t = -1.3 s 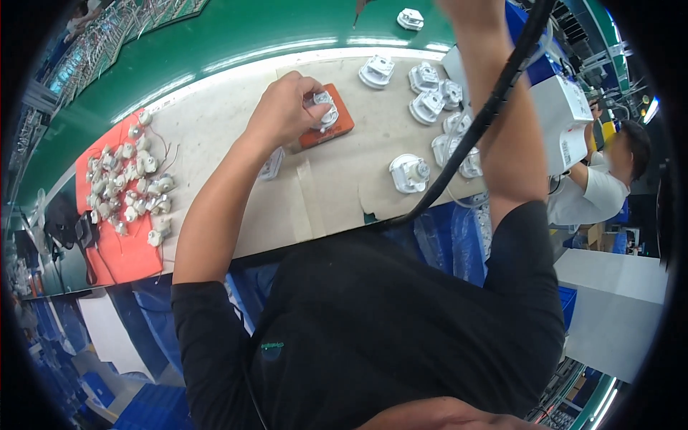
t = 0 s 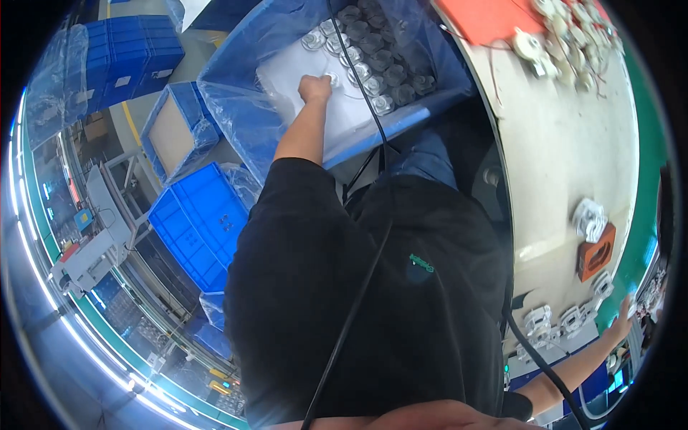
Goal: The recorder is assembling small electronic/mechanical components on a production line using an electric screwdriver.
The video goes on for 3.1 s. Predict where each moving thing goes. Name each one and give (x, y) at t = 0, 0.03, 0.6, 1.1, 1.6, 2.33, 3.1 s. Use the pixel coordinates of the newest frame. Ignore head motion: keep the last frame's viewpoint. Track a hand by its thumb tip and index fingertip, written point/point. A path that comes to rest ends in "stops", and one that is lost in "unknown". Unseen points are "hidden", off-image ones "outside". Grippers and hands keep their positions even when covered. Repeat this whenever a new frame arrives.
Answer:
white plastic housing: (631, 309) (630, 310) (604, 335) (598, 287) (599, 257) (605, 252) (605, 252)
left hand: (329, 82)/(321, 86) (321, 77)/(313, 81) (320, 52)/(307, 52) (304, 35)/(297, 40) outside unknown
right hand: (627, 298)/(628, 297) (626, 300)/(627, 299) (593, 330)/(602, 331) (578, 285)/(611, 276) (578, 267)/(610, 242) (588, 277)/(615, 267) (591, 284)/(611, 279)

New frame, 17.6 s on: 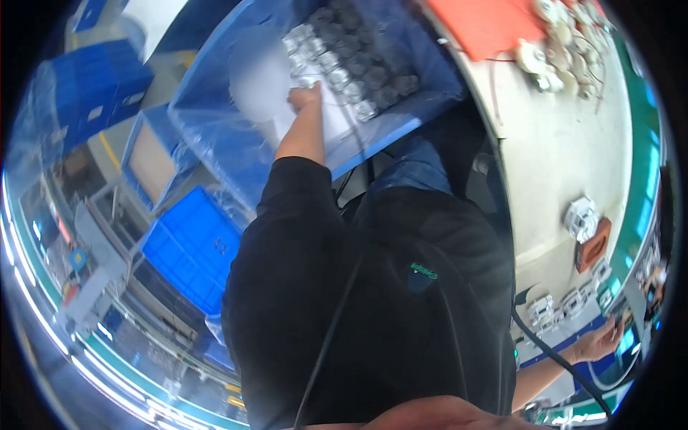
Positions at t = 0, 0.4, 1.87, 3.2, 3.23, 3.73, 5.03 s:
white plastic housing: hidden (595, 310) (592, 236) (604, 249) stops
white plastic housing: hidden (618, 299) hidden (616, 235) (616, 233) (599, 257) (608, 297)
left hand: (320, 85)/(300, 92) (286, 84)/(274, 93) (586, 234)/(596, 206) (577, 217)/(618, 211) (581, 216)/(622, 208) (590, 23)/outside unknown
right hand: (614, 323)/(621, 323) (594, 307)/(603, 303) (578, 261)/(590, 255) (618, 232)/(627, 237) (616, 233)/(624, 235) (596, 268)/(618, 248) (598, 304)/(614, 302)

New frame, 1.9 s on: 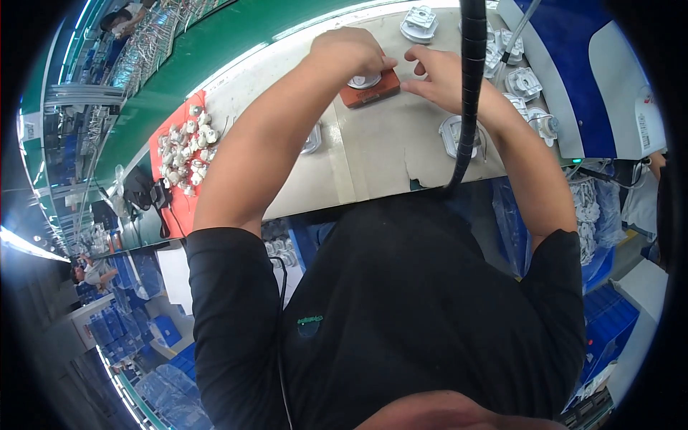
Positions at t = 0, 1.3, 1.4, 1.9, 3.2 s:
white plastic housing: (364, 77) (347, 73) stops
white plastic housing: hidden outside outside (468, 5) (442, 4)
left hand: (389, 69)/(360, 60) (346, 108)/(332, 46) (337, 109)/(320, 47) (202, 135)/(194, 140) (237, 52)/(244, 54)
right hand: (407, 81)/(410, 55) outside outside (480, 9)/outside (457, 22)/outside

